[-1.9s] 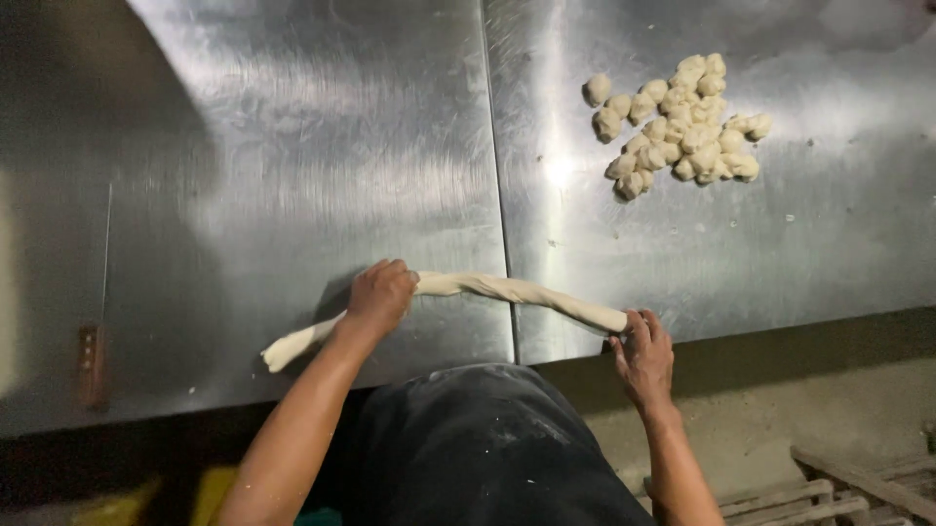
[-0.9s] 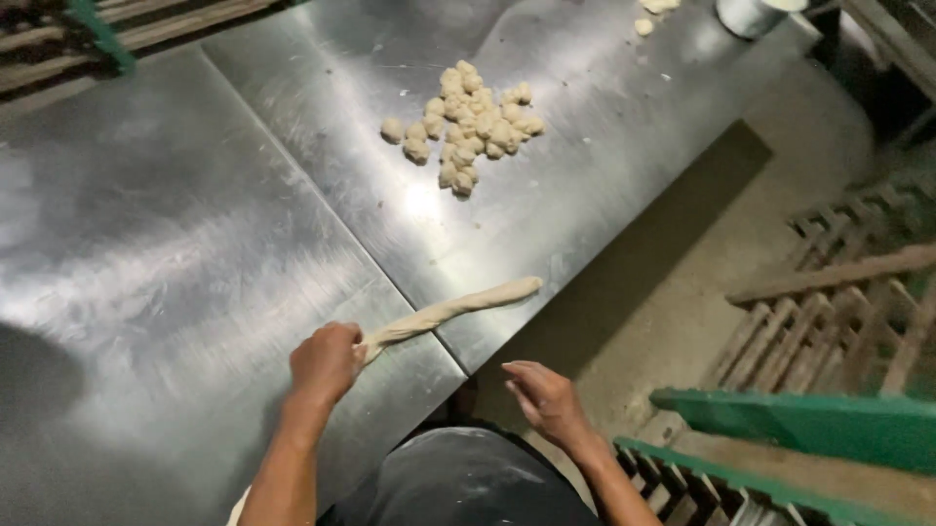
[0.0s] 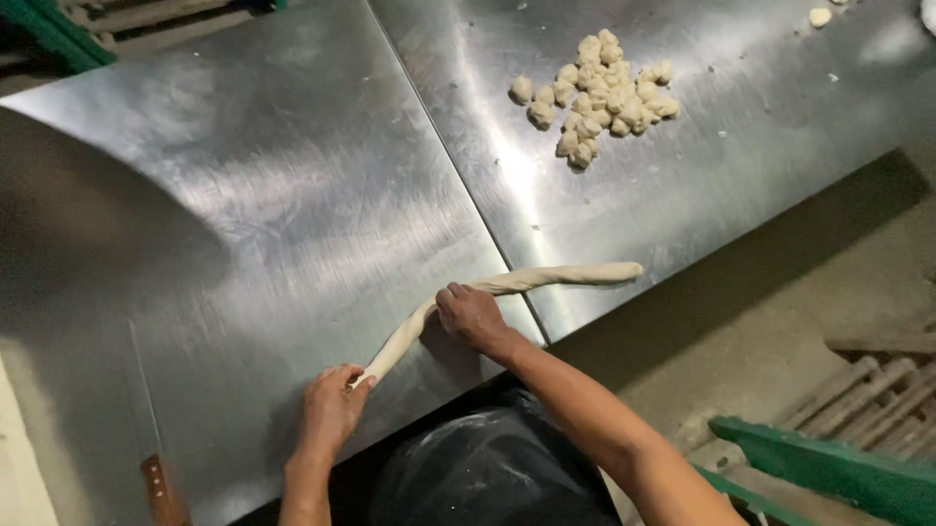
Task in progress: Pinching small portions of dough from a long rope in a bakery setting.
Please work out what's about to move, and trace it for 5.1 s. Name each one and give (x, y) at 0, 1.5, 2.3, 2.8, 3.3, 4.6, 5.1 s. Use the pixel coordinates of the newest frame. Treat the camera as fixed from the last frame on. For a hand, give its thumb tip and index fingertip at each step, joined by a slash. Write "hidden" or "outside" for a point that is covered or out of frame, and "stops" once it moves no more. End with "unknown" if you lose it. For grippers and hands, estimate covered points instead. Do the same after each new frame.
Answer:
long dough rope: (453, 297) (480, 284) (464, 301) (462, 325) (476, 290) (457, 312) (460, 289)
left hand: (371, 379)/(360, 373) (632, 251)/(626, 239) (638, 210)/(628, 218) (568, 201)/(569, 142) (616, 187)/(597, 190) (572, 203)/(553, 162) (584, 198)/(581, 203)
right hand: (442, 308)/(445, 306) (646, 236)/(638, 215) (645, 182)/(643, 201) (631, 199)/(638, 167) (655, 152)/(648, 146) (586, 197)/(582, 180) (592, 165)/(586, 177)

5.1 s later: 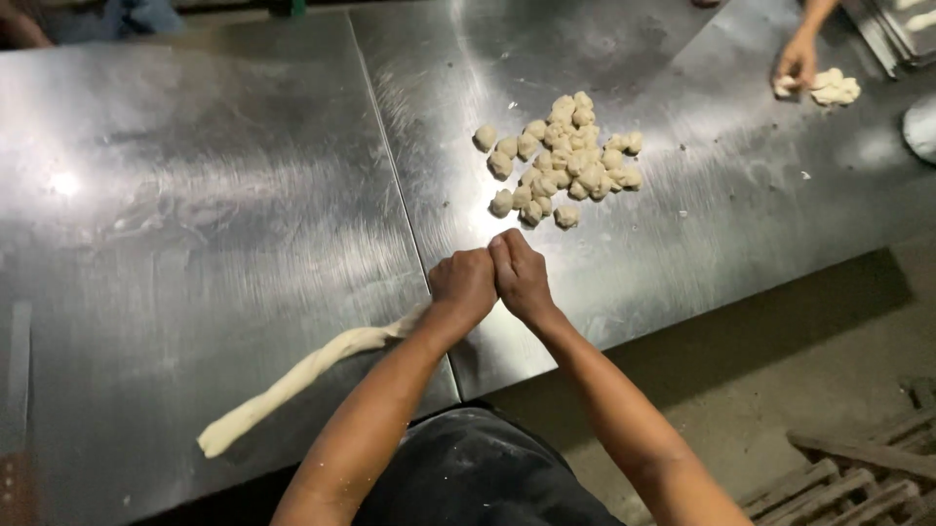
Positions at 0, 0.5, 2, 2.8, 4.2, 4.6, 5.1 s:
long dough rope: (351, 342) (384, 349) (335, 395) (447, 276) stops
large clump of dough pieces: (563, 168) (563, 168) (563, 168) (563, 168) (563, 168) (563, 168) (583, 152)
left hand: (490, 268)/(489, 273) (414, 275)/(410, 269) (452, 312)/(453, 268) (484, 218)/(466, 211) (74, 170)/(116, 177) (478, 178)/(472, 188) (554, 125)/(544, 139)
right hand: (495, 238)/(493, 249) (415, 350)/(415, 356) (487, 243)/(491, 260) (577, 244)/(573, 241) (541, 254)/(550, 235) (624, 190)/(600, 199) (602, 154)/(592, 156)

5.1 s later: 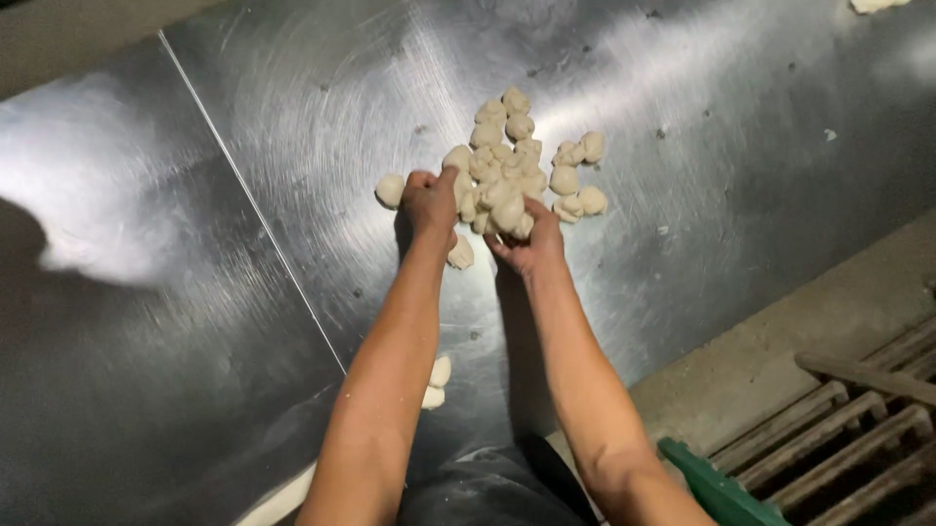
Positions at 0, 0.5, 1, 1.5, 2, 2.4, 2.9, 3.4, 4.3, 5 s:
long dough rope: (297, 489) (297, 489) (297, 489) (297, 489) (297, 489) (297, 489) (297, 489) (297, 489) outside outside
large clump of dough pieces: (500, 197) (473, 222) (260, 352) hidden hidden hidden hidden hidden outside hidden
small handful of dough pieces: hidden hidden (397, 282) (422, 261) (430, 383) (468, 357) (175, 404) hidden hidden hidden
small dough piece: (389, 190) (389, 190) (389, 190) (389, 190) (388, 202) (401, 259) hidden hidden hidden hidden
left hand: (454, 165)/(445, 183) (420, 210)/(424, 182) (181, 360)/(219, 325) (152, 335)/(129, 314) (380, 237)/(370, 213) (388, 281)/(386, 259) (128, 399)/(166, 384) (20, 420)/(69, 400) outside outside
right hand: (528, 194)/(517, 193) (519, 231)/(506, 212) (384, 380)/(399, 326) (432, 291)/(445, 240) (447, 398)/(415, 372) (449, 363)/(452, 346) (339, 435)/(342, 384) (550, 239)/(596, 213) (347, 445)/(334, 404) (378, 446)/(388, 412)

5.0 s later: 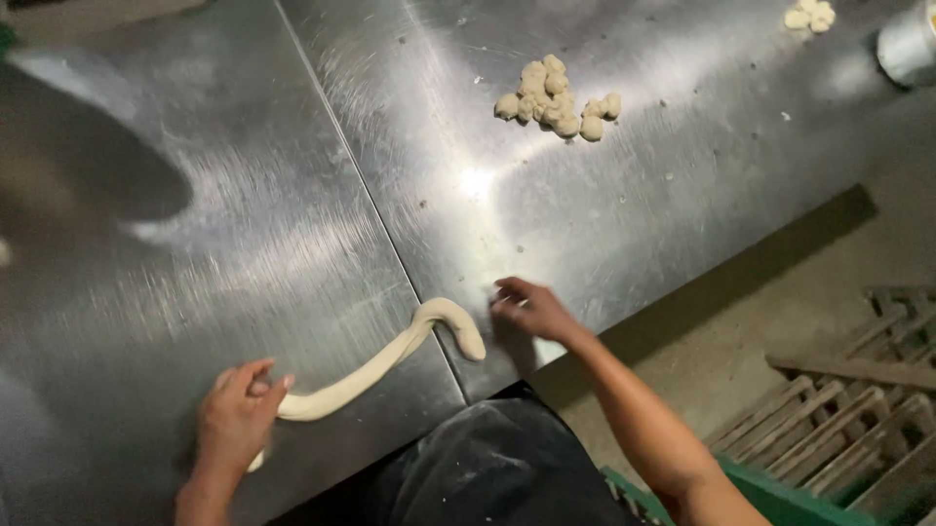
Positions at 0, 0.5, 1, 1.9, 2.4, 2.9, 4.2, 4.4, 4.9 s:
long dough rope: (358, 381) (411, 348) (411, 348) (411, 348) (411, 348) (372, 367) (463, 392) (462, 353) (412, 398)
medium clump of dough pieces: (575, 118) (575, 118) (583, 123) (801, 36) (799, 88) stops
cluster of four dough pieces: (544, 77) (544, 77) (544, 77) (544, 77) (570, 99) (776, 70) stops
left hand: (292, 385)/(273, 364) (489, 209)/(477, 202) (580, 92)/(553, 100) (723, 95)/(716, 68) (491, 276)/(487, 272) (431, 307)/(432, 303) (320, 438)/(307, 412) (398, 375)/(384, 342) (508, 351)/(501, 341)
right hand: (498, 303)/(500, 282) (643, 116)/(652, 112) (618, 92)/(610, 96) (794, 49)/(818, 45) (563, 100)/(573, 72) (719, 114)/(738, 95) (587, 248)/(595, 229) (551, 297)/(554, 274) (517, 343)/(521, 320)

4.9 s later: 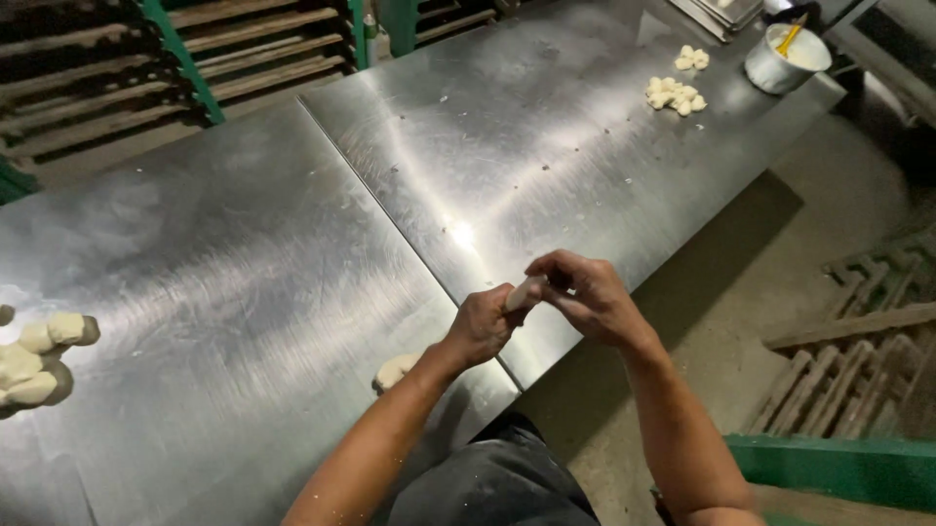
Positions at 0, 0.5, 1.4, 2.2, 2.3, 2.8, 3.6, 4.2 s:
long dough rope: (468, 333) (468, 318) (471, 319) (454, 315) (451, 318) (476, 316) (453, 342) (445, 315)
small dough piece: hidden hidden (521, 252) (517, 129) stops
small dough piece: hidden hidden hidden hidden hidden (555, 212) (536, 118) (536, 118)
left hand: (531, 303)/(522, 302) (561, 242)/(551, 250) (481, 262)/(468, 240) (564, 241)/(560, 240) (559, 237)/(554, 237) (481, 251)/(476, 248) (524, 255)/(499, 203) (537, 277)/(537, 278)
right hand: (534, 283)/(531, 266) (562, 215)/(559, 221) (536, 254)/(531, 245) (575, 203)/(566, 213) (566, 204)/(567, 225) (540, 224)/(528, 211) (534, 245)/(525, 233) (542, 242)/(536, 251)

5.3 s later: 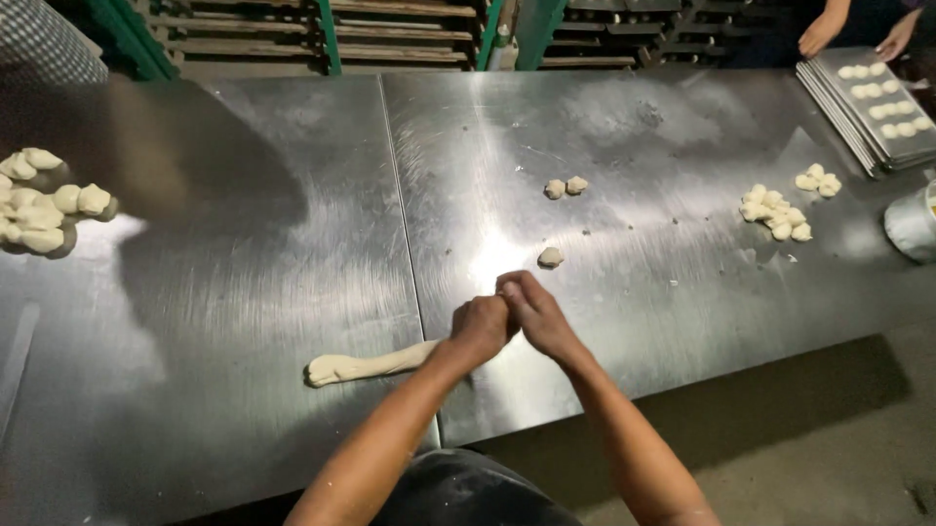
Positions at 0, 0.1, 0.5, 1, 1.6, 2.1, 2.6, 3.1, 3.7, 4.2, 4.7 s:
long dough rope: (417, 355) (420, 349) (427, 353) (414, 345) (400, 358) (360, 351) (383, 347) (376, 349) (408, 349) (434, 349) (438, 351)
small dough piece: hidden hidden (481, 377) (540, 242) stops
small dough piece: hidden hidden hidden hidden hidden (488, 338) (506, 253) stops
small dough piece: hidden hidden hidden hidden hidden hidden hidden hidden (536, 272) (538, 252) (538, 252)
left hand: (516, 314)/(507, 316) (512, 316)/(509, 317) (457, 302)/(453, 304) (493, 334)/(492, 312) (506, 329)/(505, 332) (456, 294)/(456, 295) (453, 341)/(449, 328) (485, 340)/(482, 341) (462, 310)/(474, 260) (495, 316)/(485, 315) (484, 314)/(476, 310)
right hand: (516, 281)/(508, 282) (518, 277)/(514, 289) (475, 353)/(468, 364) (493, 322)/(498, 307) (514, 302)/(507, 301) (475, 348)/(468, 355) (452, 336)/(454, 325) (495, 308)/(487, 312) (500, 313)/(501, 286) (512, 297)/(504, 283) (485, 295)/(486, 311)

